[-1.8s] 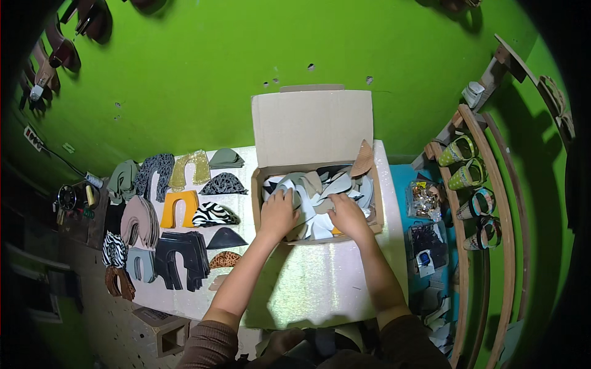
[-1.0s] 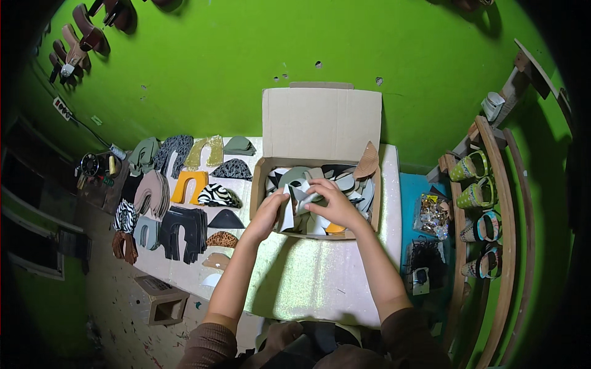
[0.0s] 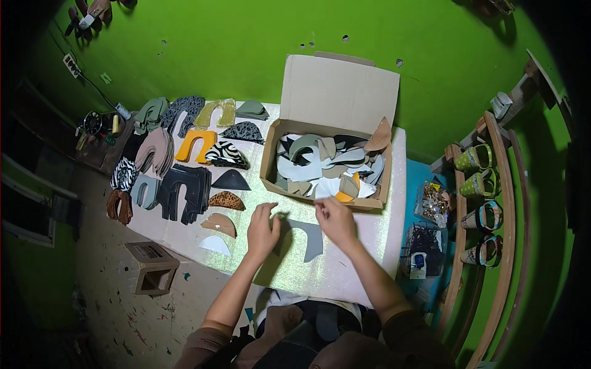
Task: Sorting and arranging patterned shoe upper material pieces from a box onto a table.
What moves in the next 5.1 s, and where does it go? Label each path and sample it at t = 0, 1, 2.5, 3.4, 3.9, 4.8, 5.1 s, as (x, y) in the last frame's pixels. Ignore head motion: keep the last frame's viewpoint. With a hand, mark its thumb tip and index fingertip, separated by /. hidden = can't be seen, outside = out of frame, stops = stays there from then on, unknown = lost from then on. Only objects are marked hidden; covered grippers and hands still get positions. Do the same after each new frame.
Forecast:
grey U-shaped shoe upper piece: (303, 232) (303, 232) (267, 243) (166, 229) (153, 206) (151, 187) (152, 185)
grey U-shaped shoe upper piece: (301, 170) (314, 175) (268, 238) (170, 227) (156, 205) (153, 186) (154, 184)
left hand: (276, 216)/(275, 206) (303, 178)/(302, 173) (255, 234)/(259, 231) (155, 235)/(167, 229) (150, 211)/(152, 205) (148, 195)/(149, 183) (149, 191)/(150, 177)
right hand: (317, 208)/(316, 202) (318, 186)/(316, 177) (274, 240)/(277, 238) (186, 231)/(185, 226) (169, 209)/(169, 205) (165, 198)/(171, 191) (167, 194)/(175, 187)

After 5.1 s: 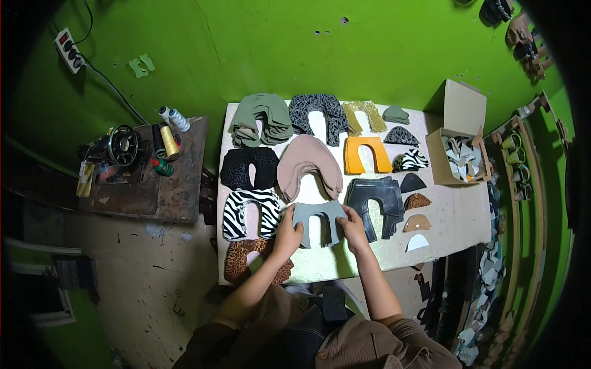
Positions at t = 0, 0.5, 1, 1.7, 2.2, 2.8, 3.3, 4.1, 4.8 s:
bunch of mixed half-moon material pieces: (462, 157) (462, 157) (462, 157) (462, 157) (462, 157) (462, 157) (462, 157) (440, 157) (448, 151)
left hand: (300, 224)/(292, 205) (314, 222)/(315, 203) (311, 214)/(314, 201) (385, 262)/(391, 248) (419, 257)/(425, 243) (446, 212)/(447, 200) (453, 170)/(452, 162) (438, 154)/(416, 153) (453, 146)/(437, 146)
right hand: (338, 218)/(338, 207) (323, 223)/(325, 205) (321, 216)/(320, 202) (400, 261)/(404, 249) (429, 257)/(433, 246) (447, 222)/(448, 211) (474, 179)/(472, 173) (447, 163)/(446, 148) (453, 164)/(449, 142)

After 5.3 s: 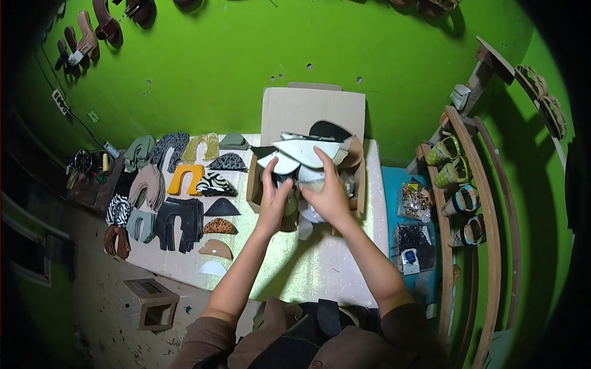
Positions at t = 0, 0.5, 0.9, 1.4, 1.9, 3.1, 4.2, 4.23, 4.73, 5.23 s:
bunch of mixed half-moon material pieces: (303, 166) (278, 243) (296, 253) (300, 248) (299, 243) (307, 247) stops
green half-moon piece: hidden hidden hidden hidden hidden (257, 267) (250, 260) (251, 259) (257, 243) (262, 242)
left hand: (288, 181)/(275, 160) (280, 268)/(264, 249) (270, 261)/(257, 247) (300, 260)/(276, 241) (285, 255)/(272, 241) (249, 265)/(249, 251) (239, 251)/(246, 247) (240, 251)/(247, 247) (244, 239)/(253, 234) (248, 239)/(256, 232)
right hand: (304, 187)/(317, 148) (296, 270)/(281, 248) (326, 255)/(326, 231) (308, 268)/(309, 243) (322, 250)/(327, 225) (262, 270)/(267, 260) (257, 265)/(259, 258) (258, 263)/(259, 256) (297, 231)/(304, 214) (303, 218)/(306, 215)

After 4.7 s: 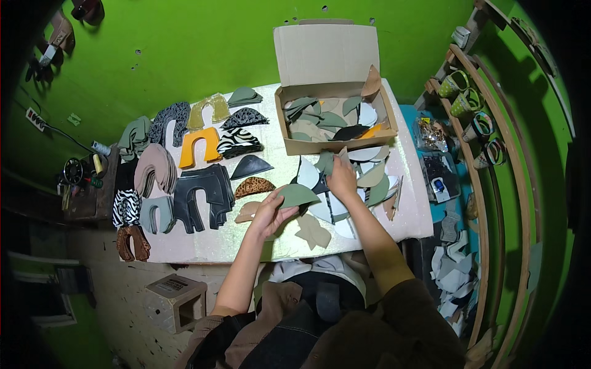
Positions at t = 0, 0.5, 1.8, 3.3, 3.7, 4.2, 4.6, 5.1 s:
green half-moon piece: (296, 196) (302, 194) (305, 194) (311, 192) (295, 189) (244, 138) (242, 102) (247, 104)
small bunch of green half-moon pieces: (327, 163) (341, 163) (336, 193) (316, 191) (295, 188) (245, 135) (242, 99) (246, 102)
left hand: (282, 195)/(289, 187) (287, 193)/(293, 184) (300, 192)/(307, 187) (299, 182)/(305, 179) (278, 178)/(278, 171) (232, 135)/(230, 131) (233, 105)/(230, 101) (244, 112)/(238, 95)
right hand: (332, 175)/(335, 157) (348, 156)/(348, 152) (324, 178)/(319, 176) (310, 176)/(307, 170) (294, 187)/(294, 180) (255, 133)/(252, 122) (250, 94)/(250, 89) (255, 111)/(251, 93)

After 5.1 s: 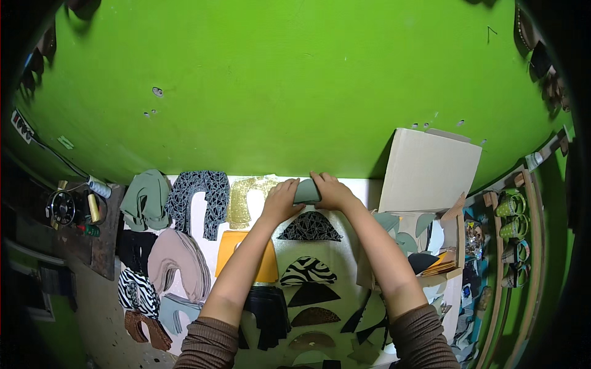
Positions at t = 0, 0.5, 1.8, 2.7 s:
green half-moon piece: (307, 191) hidden (318, 199) (318, 199)
small bunch of green half-moon pieces: (307, 190) hidden (318, 198) (318, 198)
black half-moon piece with white backing: hidden hidden (374, 331) (330, 301)
left hand: (303, 204)/(298, 179) (308, 209)/(310, 184) (362, 315)/(362, 307) (317, 314)/(313, 299)
right hand: (317, 204)/(314, 177) (316, 207)/(313, 185) (393, 343)/(387, 338) (343, 310)/(347, 293)

